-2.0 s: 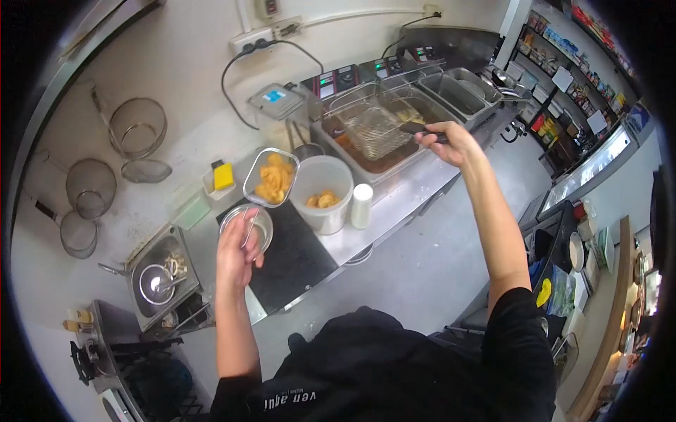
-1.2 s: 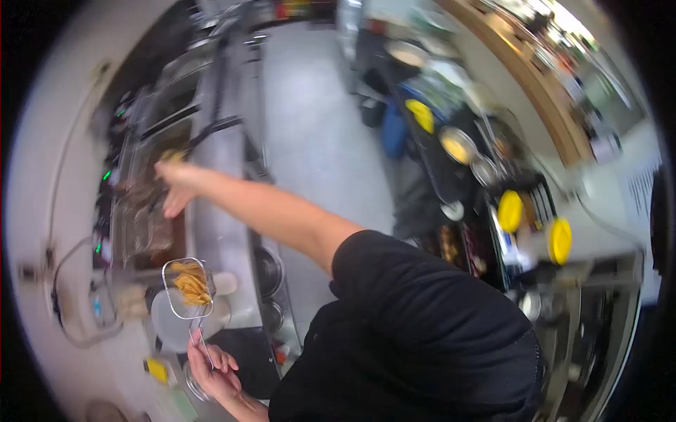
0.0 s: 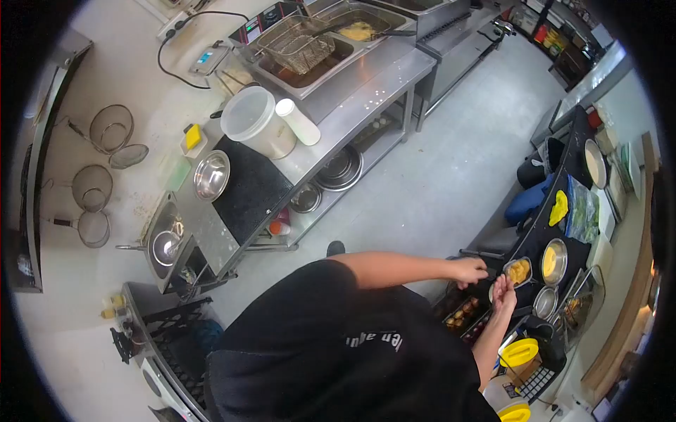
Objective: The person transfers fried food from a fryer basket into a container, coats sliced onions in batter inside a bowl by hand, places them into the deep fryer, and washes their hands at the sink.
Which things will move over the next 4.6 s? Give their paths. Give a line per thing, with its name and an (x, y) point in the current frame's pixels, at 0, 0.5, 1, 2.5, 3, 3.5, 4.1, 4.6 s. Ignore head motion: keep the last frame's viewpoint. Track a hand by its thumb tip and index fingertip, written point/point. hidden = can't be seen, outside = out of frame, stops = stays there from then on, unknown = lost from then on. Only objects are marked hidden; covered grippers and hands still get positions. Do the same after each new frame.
handful of potato slices: hidden hidden hidden (245, 122) (280, 31) (290, 45) stops
left hand: (485, 271)/(482, 268) (294, 118)/(266, 106) (225, 138)/(217, 131) (227, 136)/(213, 128) stops
right hand: (514, 280)/(507, 275) (541, 288)/(535, 289) (279, 113)/(277, 108) (248, 119)/(239, 122) (272, 33)/(267, 33) (260, 141)/(258, 137) (249, 128)/(252, 127) (249, 114)/(248, 114)

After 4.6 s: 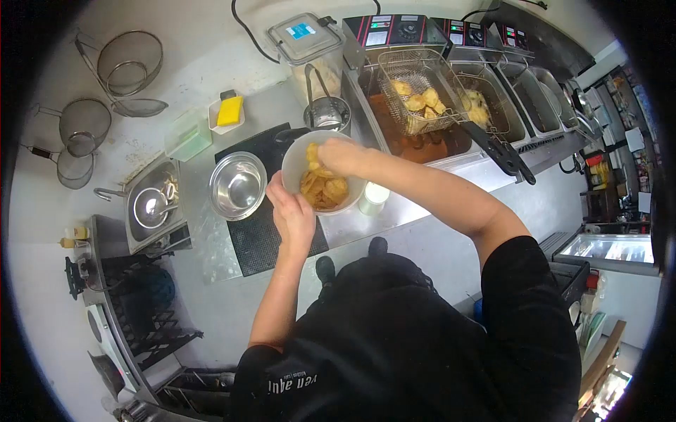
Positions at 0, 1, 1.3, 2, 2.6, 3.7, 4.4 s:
fryer basket with black handle: (418, 92) (422, 91) (429, 105) (410, 113) stops
translucent plastic tub: (324, 173) (321, 186) (321, 190) (448, 349) outside outside outside
handful of potato slices: (421, 101) (427, 100) (435, 117) (409, 114) stops
left hand: (294, 195)/(279, 172) (260, 200)/(254, 170) (257, 210)/(249, 181) (360, 262)/(394, 233) (443, 362)/(469, 358) outside outside
right hand: (329, 169)/(327, 164) (488, 156)/(491, 149) (505, 174)/(505, 170) (477, 267)/(488, 254) (452, 406)/(457, 400) outside outside

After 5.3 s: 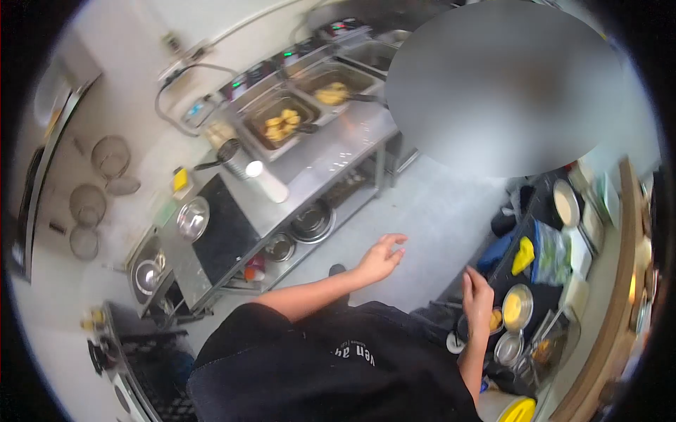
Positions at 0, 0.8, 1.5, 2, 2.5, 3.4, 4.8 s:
metal tongs: hidden (208, 137) (231, 92) (272, 89) (275, 110) (282, 96) (282, 95)
white seasoning shaker: (267, 181) (267, 181) (267, 181) (267, 181) (264, 178) (245, 172) (245, 172)
left hand: (402, 256)/(405, 246) (233, 203)/(228, 198) (211, 197)/(208, 197) (249, 171)/(233, 170) (260, 166)/(244, 159) (245, 175)/(230, 175) (249, 190)/(231, 189)
right hand: (468, 280)/(471, 273) (208, 138)/(207, 136) (240, 75)/(243, 74) (282, 75)/(284, 76) (286, 90)/(288, 91) (292, 82)/(295, 83) (286, 80)/(289, 82)

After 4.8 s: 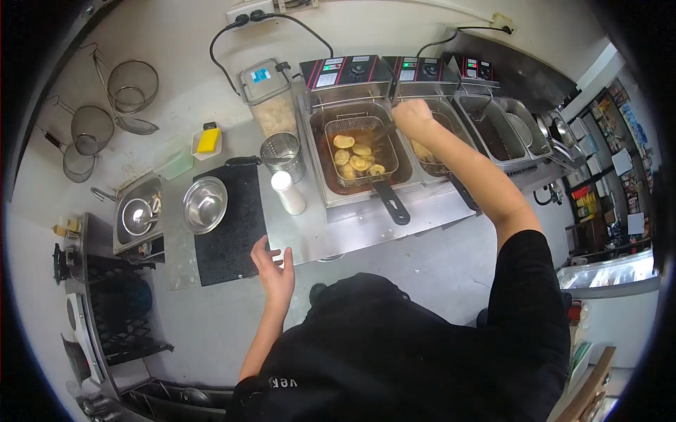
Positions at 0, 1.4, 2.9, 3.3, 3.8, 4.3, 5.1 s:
fryer basket with black handle: (360, 151) (360, 151) (364, 130) (358, 141) (357, 135) (368, 126) (363, 143)
metal tongs: (382, 131) (271, 130) stops
handful of potato slices: (356, 158) (356, 158) (360, 152) (347, 166) (359, 164) (333, 146) (341, 155)
left hand: (288, 251)/(266, 238) (263, 251)/(245, 234) (313, 253)/(300, 229) (290, 259)/(280, 233) (338, 283)/(342, 260) (338, 204)/(344, 223) (345, 210)/(352, 223)
right hand: (399, 118)/(400, 119) (424, 142)/(435, 145) (383, 179)/(379, 184) (360, 192)/(354, 195) (342, 204)/(337, 205) (337, 230)/(335, 221) (344, 225)/(346, 220)

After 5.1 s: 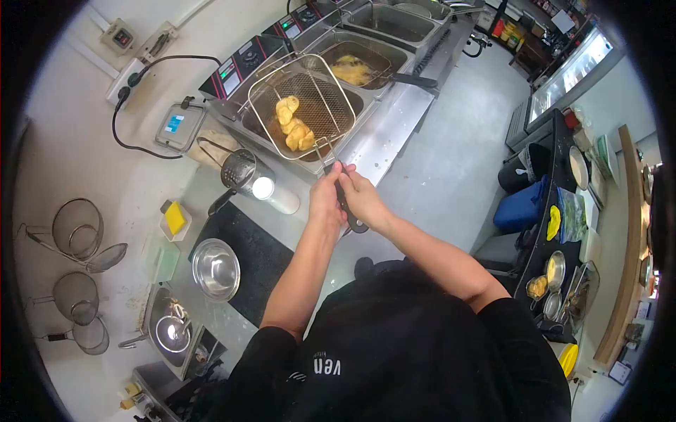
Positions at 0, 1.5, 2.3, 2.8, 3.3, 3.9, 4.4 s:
small wire serving basket: (538, 287) (538, 287) (538, 287) (537, 286) (513, 233) (274, 276) (213, 221)
fryer basket with black handle: (301, 108) (320, 102) (604, 266) (599, 310) (587, 243) (276, 284) (148, 247)
handful of potato slices: (294, 124) (321, 123) (597, 276) (593, 320) (583, 254) (313, 295) (165, 254)
left hand: (336, 161)/(351, 168) (330, 150)/(339, 166) (524, 269)/(521, 264) (534, 299)/(532, 302) (508, 263)/(509, 268) (284, 310)/(295, 307) (216, 253)/(229, 253)
right hand: (345, 175)/(342, 171) (345, 171)/(344, 187) (575, 319)/(572, 310) (576, 353)/(573, 347) (585, 296)/(579, 290) (449, 317)/(424, 291) (198, 280)/(206, 246)

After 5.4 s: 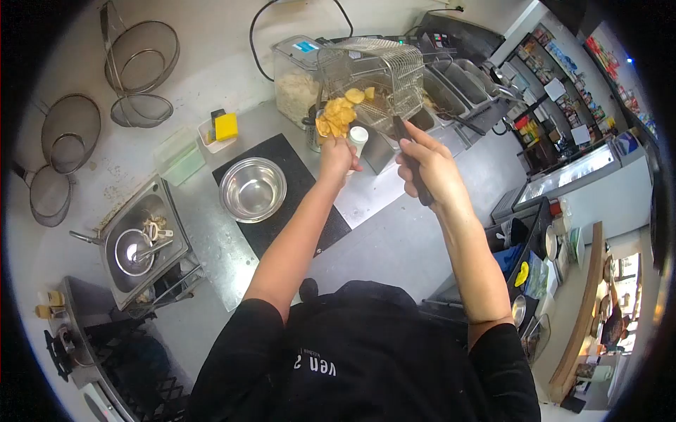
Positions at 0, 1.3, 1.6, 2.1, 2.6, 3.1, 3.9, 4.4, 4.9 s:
small wire serving basket: (333, 124) (339, 115) (347, 112) (373, 109) (421, 109) (460, 150) (536, 243) (566, 279) (595, 280)
fryer basket with black handle: (372, 82) (399, 95) (407, 90) (404, 91) (392, 88) (391, 92) (391, 92) (391, 92) hidden
left hand: (342, 138)/(349, 144) (332, 136)/(340, 142) (339, 134)/(348, 139) (357, 126)/(364, 134) (403, 127)/(406, 137) (444, 153)/(443, 165) (534, 227)/(529, 234) (568, 264)/(564, 269) (602, 261)/(599, 264)
right hand: (404, 143)/(405, 126) (462, 153)/(451, 137) (484, 136)/(466, 125) (475, 100)/(464, 104) (459, 93)/(448, 95) (493, 136)/(488, 129) (543, 242)/(539, 243) (559, 282)/(573, 288) (596, 288)/(598, 302)

